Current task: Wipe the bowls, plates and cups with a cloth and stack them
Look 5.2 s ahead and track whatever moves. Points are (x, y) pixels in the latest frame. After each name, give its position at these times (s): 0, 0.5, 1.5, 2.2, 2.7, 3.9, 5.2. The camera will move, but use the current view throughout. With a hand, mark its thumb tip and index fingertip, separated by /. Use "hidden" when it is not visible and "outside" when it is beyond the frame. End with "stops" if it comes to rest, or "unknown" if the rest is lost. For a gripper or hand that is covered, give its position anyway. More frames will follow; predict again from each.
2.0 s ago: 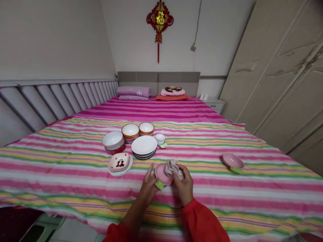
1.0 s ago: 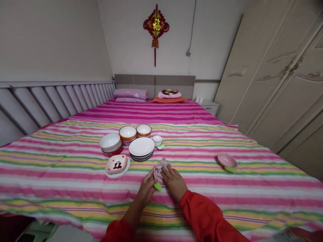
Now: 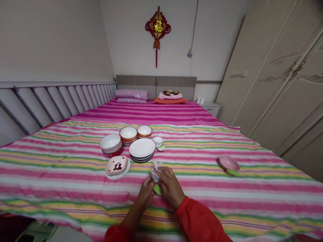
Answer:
pink bowl with green leaf handle: (158, 182) (162, 178) (169, 172) (160, 178) hidden (163, 179) (164, 173)
pale grey wiping cloth: (156, 171) (169, 174) (180, 179) (163, 167) (151, 179) (172, 180) (154, 178)
right hand: (162, 179)/(153, 172) (173, 179)/(169, 179) (177, 168)/(174, 167) (161, 167)/(161, 170) (155, 185)/(149, 177) (174, 183)/(169, 177) (155, 183)/(150, 176)

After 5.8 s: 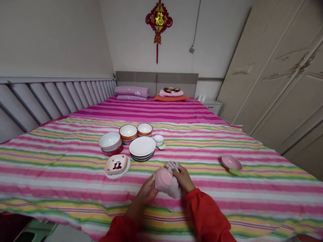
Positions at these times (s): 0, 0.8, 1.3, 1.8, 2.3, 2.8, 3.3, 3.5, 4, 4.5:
pink bowl with green leaf handle: (164, 179) (162, 177) (156, 180) (158, 182) (160, 179) (154, 170) (158, 169) (173, 161) (237, 159) (234, 161)
pale grey wiping cloth: (173, 176) (155, 197) (159, 171) (160, 177) (168, 186) (175, 171) (177, 177) stops
left hand: (156, 173)/(161, 170) (154, 171)/(159, 181) (154, 169)/(164, 168) (156, 171)/(162, 170) (155, 175)/(159, 171) (149, 171)/(151, 164) (150, 170)/(157, 173) (146, 168)/(155, 163) (149, 167)/(157, 163) (150, 166)/(158, 163)
right hand: (172, 171)/(168, 165) (157, 197)/(148, 193) (162, 178)/(161, 165) (164, 180)/(158, 175) (169, 193)/(164, 184) (166, 185)/(165, 181) (160, 177)/(158, 187) (181, 170)/(177, 179) (240, 165)/(240, 172) (238, 165)/(241, 174)

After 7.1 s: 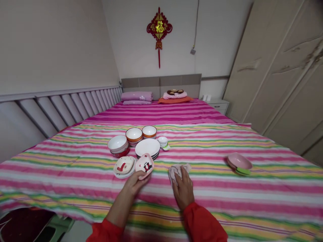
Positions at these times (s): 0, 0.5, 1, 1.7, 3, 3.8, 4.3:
pale grey wiping cloth: (177, 173) (178, 176) (166, 166) (163, 178) (155, 176) (164, 171) (164, 171)
square dish with cartoon figure and pink dots: (145, 165) (160, 167) (161, 172) stops
left hand: (145, 174)/(146, 165) (150, 164)/(156, 161) (152, 166)/(162, 161) (154, 166)/(165, 165) (157, 168)/(165, 166) (155, 167)/(165, 165) (152, 167)/(163, 164)
right hand: (174, 180)/(173, 172) (179, 181)/(178, 178) (171, 168)/(174, 170) (167, 179)/(164, 179) (158, 179)/(152, 170) (160, 183)/(160, 175) (159, 179)/(157, 176)

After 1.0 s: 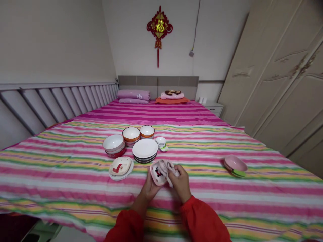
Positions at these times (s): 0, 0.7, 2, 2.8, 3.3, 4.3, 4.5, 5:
pale grey wiping cloth: (167, 169) (164, 181) (156, 180) (163, 175) (163, 174) (168, 162) (163, 165) (166, 183)
left hand: (150, 167)/(160, 163) (152, 168)/(163, 166) (155, 170)/(164, 168) (153, 168)/(163, 167) (149, 169)/(161, 166) (158, 172)/(161, 163) (158, 172)/(161, 164) (158, 169)/(166, 169)
right hand: (170, 170)/(173, 172) (166, 181)/(163, 182) (156, 181)/(151, 172) (159, 185)/(159, 177) (158, 181)/(156, 178) (164, 161)/(163, 160) (157, 168)/(157, 162) (169, 194)/(162, 185)

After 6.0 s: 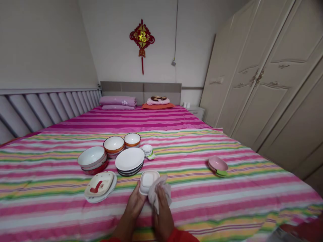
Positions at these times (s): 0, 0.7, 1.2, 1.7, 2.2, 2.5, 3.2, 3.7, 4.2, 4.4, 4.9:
pale grey wiping cloth: (159, 193) (152, 174) (166, 187) (166, 193) (167, 185) (144, 202) (145, 182) (151, 184) (151, 195) (148, 186) (151, 198)
square dish with cartoon figure and pink dots: (149, 182) (149, 188) (154, 193) (153, 193) (156, 178) (150, 185) (146, 188) (149, 189) (152, 187) (148, 191) (152, 187)
left hand: (142, 178)/(149, 173) (145, 181)/(149, 174) (147, 184)/(151, 178) (147, 183)/(152, 181) (143, 179)/(150, 174) (142, 181)/(152, 186) (141, 181)/(150, 178) (141, 180)/(152, 177) (144, 182)/(154, 182) (142, 181)/(151, 177) (143, 183)/(153, 181)
right hand: (154, 205)/(155, 188) (152, 176)/(148, 171) (158, 178)/(159, 177) (162, 180)/(159, 177) (162, 177)/(160, 172) (147, 206)/(140, 191) (150, 190)/(143, 182) (153, 185)/(150, 184) (154, 201)/(148, 197) (153, 190)/(145, 181) (153, 206)/(145, 201)

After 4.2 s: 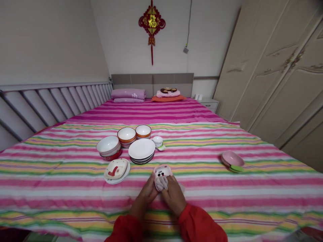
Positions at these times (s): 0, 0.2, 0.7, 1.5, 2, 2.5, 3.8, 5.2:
pale grey wiping cloth: (162, 183) (159, 174) (162, 185) (173, 180) (158, 169) (160, 189) (169, 186) (173, 185)
square dish with cartoon figure and pink dots: (163, 175) (159, 179) (162, 175) (161, 177) (158, 178) (161, 176) (156, 172) hidden
left hand: (155, 170)/(165, 171) (153, 170)/(162, 166) (154, 171)/(164, 170) (154, 170)/(161, 166) (153, 170)/(162, 167) (151, 170)/(165, 172) (144, 170)/(154, 164) (152, 168)/(161, 163)
right hand: (165, 188)/(159, 184) (164, 178)/(156, 170) (164, 193)/(157, 187) (170, 179)/(168, 172) (161, 175)/(155, 161) (162, 197)/(153, 189) (162, 173)/(168, 180) unknown

